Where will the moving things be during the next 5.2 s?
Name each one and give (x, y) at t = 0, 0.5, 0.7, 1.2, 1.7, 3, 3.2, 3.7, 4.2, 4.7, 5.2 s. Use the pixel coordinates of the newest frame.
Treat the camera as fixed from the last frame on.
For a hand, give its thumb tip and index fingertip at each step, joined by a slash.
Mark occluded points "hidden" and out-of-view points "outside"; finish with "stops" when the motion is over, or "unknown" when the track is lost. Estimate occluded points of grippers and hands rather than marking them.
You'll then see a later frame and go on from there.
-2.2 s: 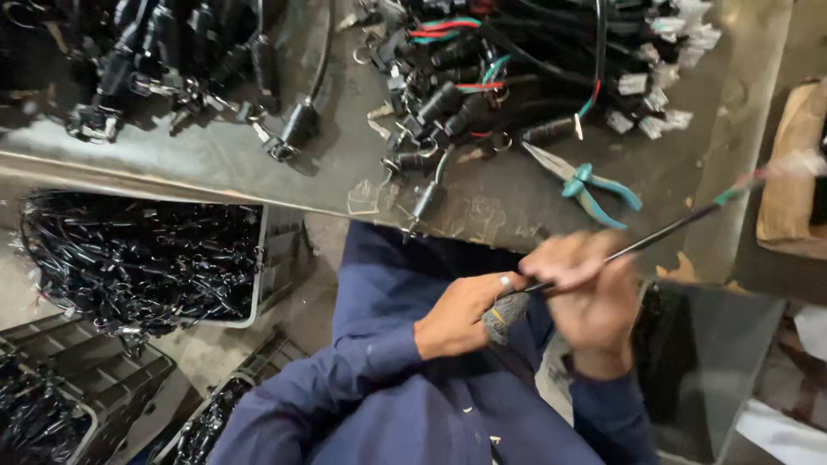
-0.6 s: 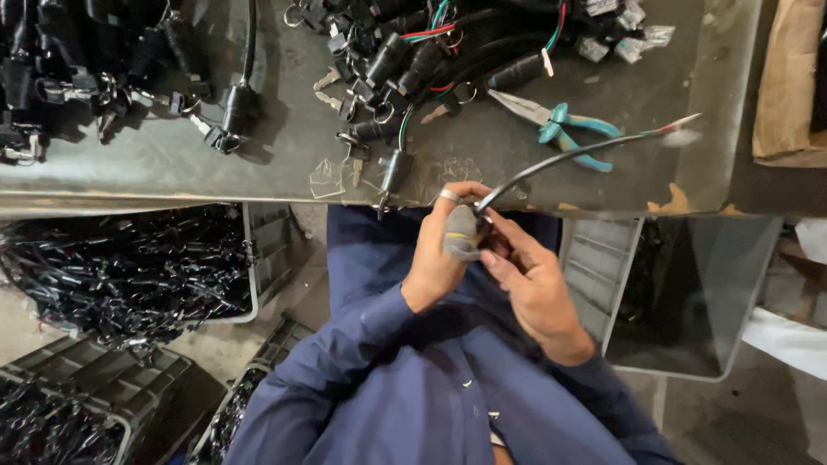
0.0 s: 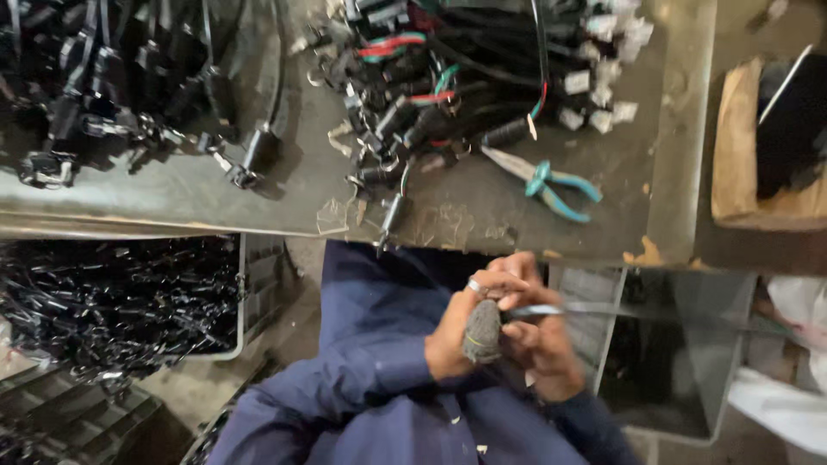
teal-handled needle-nose pliers: (539, 178) (560, 201) (567, 303) (530, 294) (517, 288) (498, 306) (496, 305) (501, 315) (521, 304) (567, 186) (573, 183)
black ignition switch with cable: (594, 311) (539, 236) (560, 249) (592, 283) (514, 205) (527, 224) (521, 216) (526, 232) (371, 268) hidden hidden
black ignition switch with cable: (543, 65) (543, 65) (543, 65) (543, 65) (543, 65) (543, 65) (543, 65) (543, 65) (543, 65) (599, 78) (701, 439)
left hand: (514, 318)/(512, 284) (484, 280)/(475, 257) (478, 275)/(470, 253) (493, 291)/(500, 258) (479, 288)/(473, 268) (451, 303)/(462, 265) (447, 300)/(450, 257) (474, 313)/(481, 281) (366, 285)/(348, 233) (544, 133)/(559, 103) (528, 343)/(534, 341)
right hand: (510, 321)/(504, 292) (562, 219)/(590, 200) (538, 318)/(549, 292) (532, 297)/(527, 274) (534, 314)/(524, 273) (503, 316)/(497, 290) (495, 327)/(494, 295) (487, 322)/(485, 296) (518, 302)/(515, 270) (593, 237)/(605, 213) (773, 275)/(771, 262)

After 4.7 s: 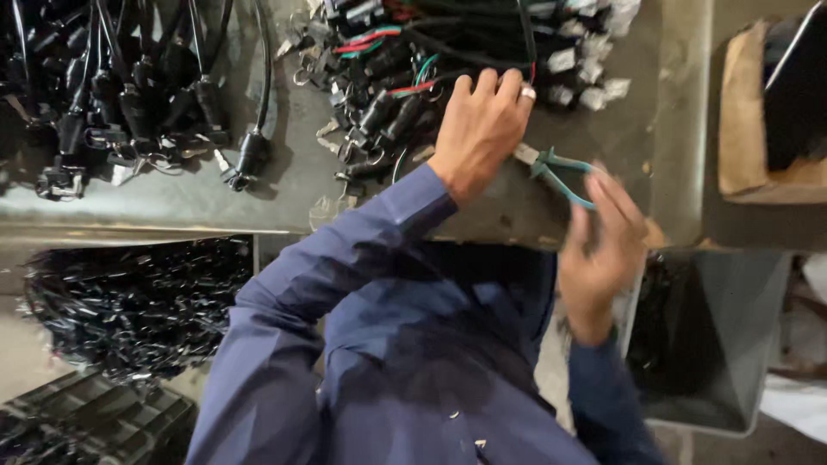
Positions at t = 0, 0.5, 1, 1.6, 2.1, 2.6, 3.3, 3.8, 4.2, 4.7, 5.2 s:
black ignition switch with cable: (527, 45) (620, 297) (588, 322) (601, 234) (559, 231) (570, 259) (578, 276) (520, 242) (560, 263) (513, 230) (536, 234)
left hand: (519, 114)/(530, 83) (511, 316)/(518, 315) (507, 353)/(519, 340) (496, 298)/(505, 274) (476, 285)/(474, 238) (483, 284)/(491, 252) (477, 317)/(503, 277) (468, 277)/(455, 247) (465, 263)/(457, 238) (472, 268)/(464, 230) (481, 275)/(468, 237)
right hand: (569, 209)/(580, 185) (740, 232)/(736, 219) (752, 329)/(693, 328) outside/(764, 172) (523, 252)/(527, 219) (497, 271)/(531, 220) (504, 297)/(533, 226) (489, 289)/(494, 254) (469, 298)/(467, 260) (475, 281)/(473, 257) (477, 273)/(466, 262)

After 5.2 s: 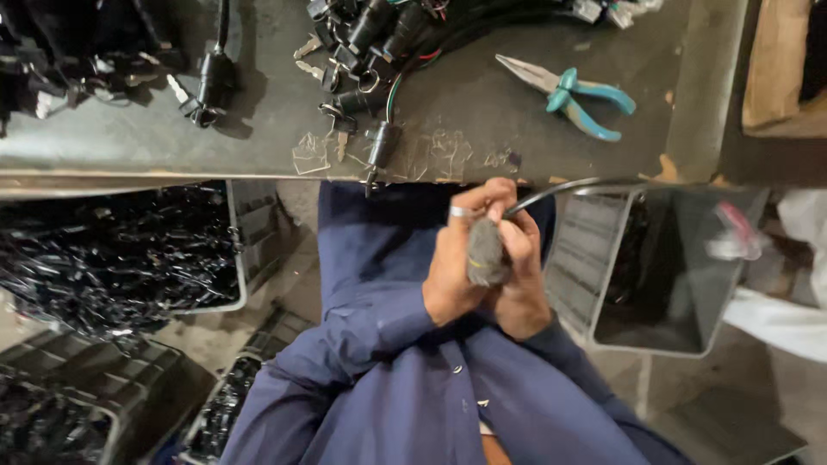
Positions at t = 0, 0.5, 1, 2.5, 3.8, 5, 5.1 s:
teal-handled needle-nose pliers: (562, 90) (590, 102) (516, 249) (520, 231) (517, 250) (587, 65) (587, 65)
black ignition switch with cable: (581, 183) (530, 156) (545, 168) (522, 132) (543, 155) hidden hidden
left hand: (505, 231)/(490, 187) (477, 219)/(461, 190) (461, 190)/(474, 179) (477, 239)/(468, 222) (487, 266)/(487, 229) outside outside
right hand: (506, 231)/(489, 217) (560, 123)/(610, 80) (510, 283)/(505, 232) (540, 248)/(526, 230) (508, 257)/(498, 230) (553, 157)/(563, 135) (497, 191)/(499, 178)

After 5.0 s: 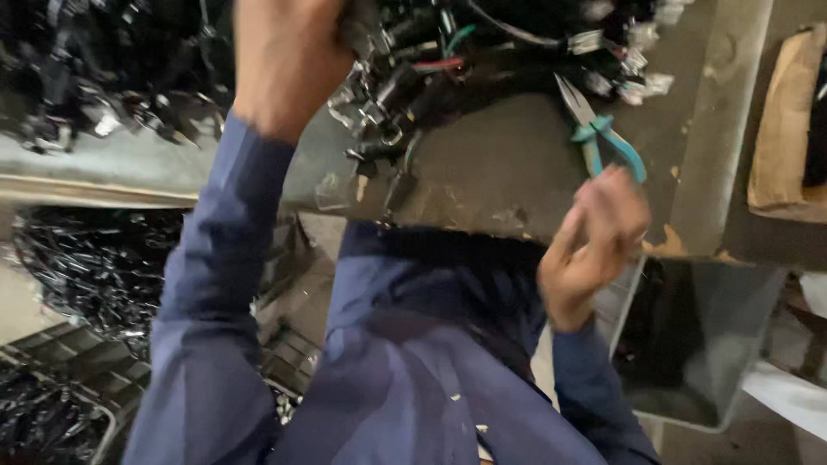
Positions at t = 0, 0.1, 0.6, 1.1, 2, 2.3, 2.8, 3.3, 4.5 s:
black ignition switch with cable: hidden hidden (538, 188) (591, 242) (616, 192) (646, 231) (625, 257) (598, 241) (535, 170)
left hand: (342, 20)/(337, 8) (336, 38)/(337, 10) (510, 262)/(516, 260) (507, 283)/(516, 274) (508, 282)/(515, 252) (491, 274)/(503, 237) (492, 289)/(507, 244) (494, 284)/(498, 246) (481, 248)/(481, 224)
right hand: (565, 208)/(575, 190) (509, 235)/(512, 223) (684, 76)/(666, 124) (742, 165)/(721, 180) (544, 257)/(541, 240) (538, 266)/(542, 255) (507, 277)/(517, 262) (517, 258)/(514, 252) (566, 180)/(623, 149)

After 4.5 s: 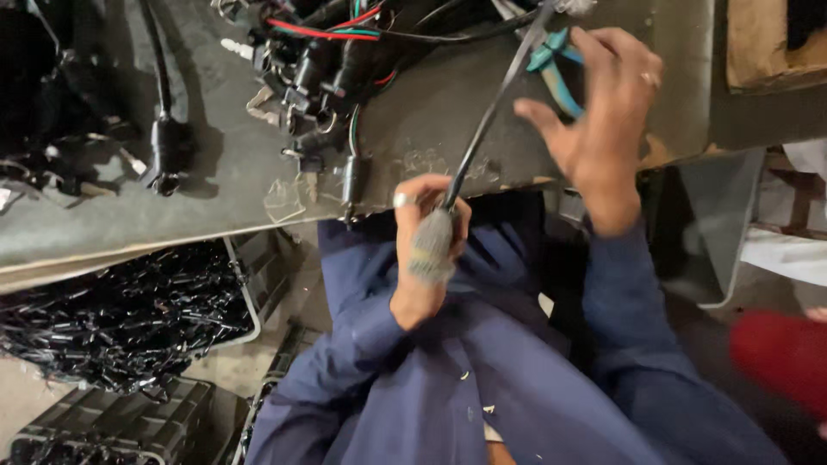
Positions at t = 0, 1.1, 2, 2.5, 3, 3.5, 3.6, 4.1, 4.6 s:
teal-handled needle-nose pliers: (548, 50) (467, 242) (468, 253) (464, 262) (478, 265) (465, 261) (495, 258) (489, 105) (489, 105)
black ignition switch with cable: (488, 116) (455, 182) (472, 158) (474, 158) (488, 187) (459, 152) (413, 126) hidden hidden
black ignition switch with long red and green wires: (413, 37) hidden hidden hidden hidden hidden hidden (392, 28) outside
left hand: (451, 214)/(446, 188) (419, 273)/(416, 229) (413, 264)/(409, 232) (404, 265)/(405, 227) (438, 298)/(464, 257) (414, 284)/(407, 224) (368, 270)/(361, 232) (245, 62)/outside (247, 40)/(288, 37)
right hand: (522, 121)/(576, 71) (492, 259)/(465, 220) (476, 259)/(468, 238) (471, 279)/(465, 250) (471, 260)/(462, 242) (474, 278)/(467, 243) (498, 268)/(486, 237) (688, 40)/(724, 29) outside

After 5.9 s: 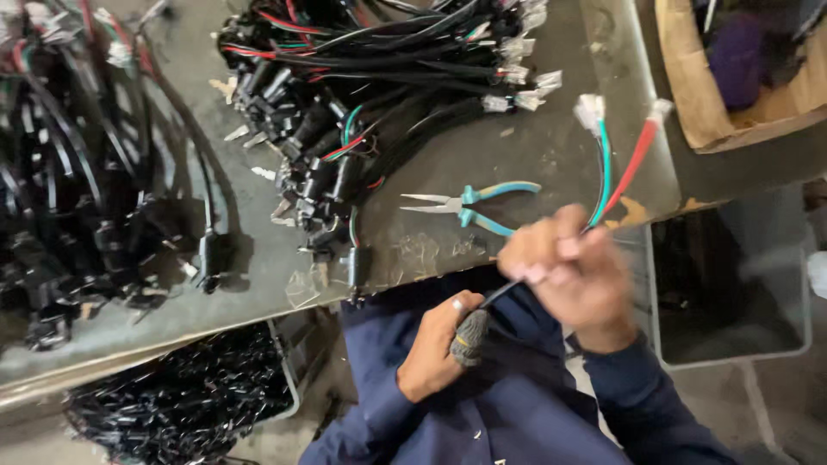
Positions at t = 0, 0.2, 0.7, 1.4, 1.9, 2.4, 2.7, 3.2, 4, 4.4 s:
teal-handled needle-nose pliers: (467, 205) (467, 205) (467, 205) (467, 205) (467, 205) (467, 205) (469, 206) (510, 316) (493, 300) (497, 300)
black ignition switch with long red and green wires: (543, 267) (548, 226) (566, 253) (574, 252) (532, 236) (585, 261) (472, 178) (551, 273) (482, 216) (485, 224)
left hand: (481, 324)/(484, 303) (477, 308)/(480, 299) (478, 306)/(475, 274) (480, 313)/(463, 280) (467, 301)/(456, 274) (453, 300)/(459, 278) (440, 280)/(427, 271) (455, 304)/(468, 284) (454, 313)/(445, 294) (450, 314)/(443, 297)
right hand: (597, 222)/(566, 242) (520, 279)/(501, 273) (499, 277)/(511, 269) (476, 292)/(480, 274) (473, 331)/(460, 297) (457, 317)/(455, 301) (485, 227)/(505, 186) (527, 335)/(510, 298) (527, 314)/(502, 283) (522, 316)/(500, 287)

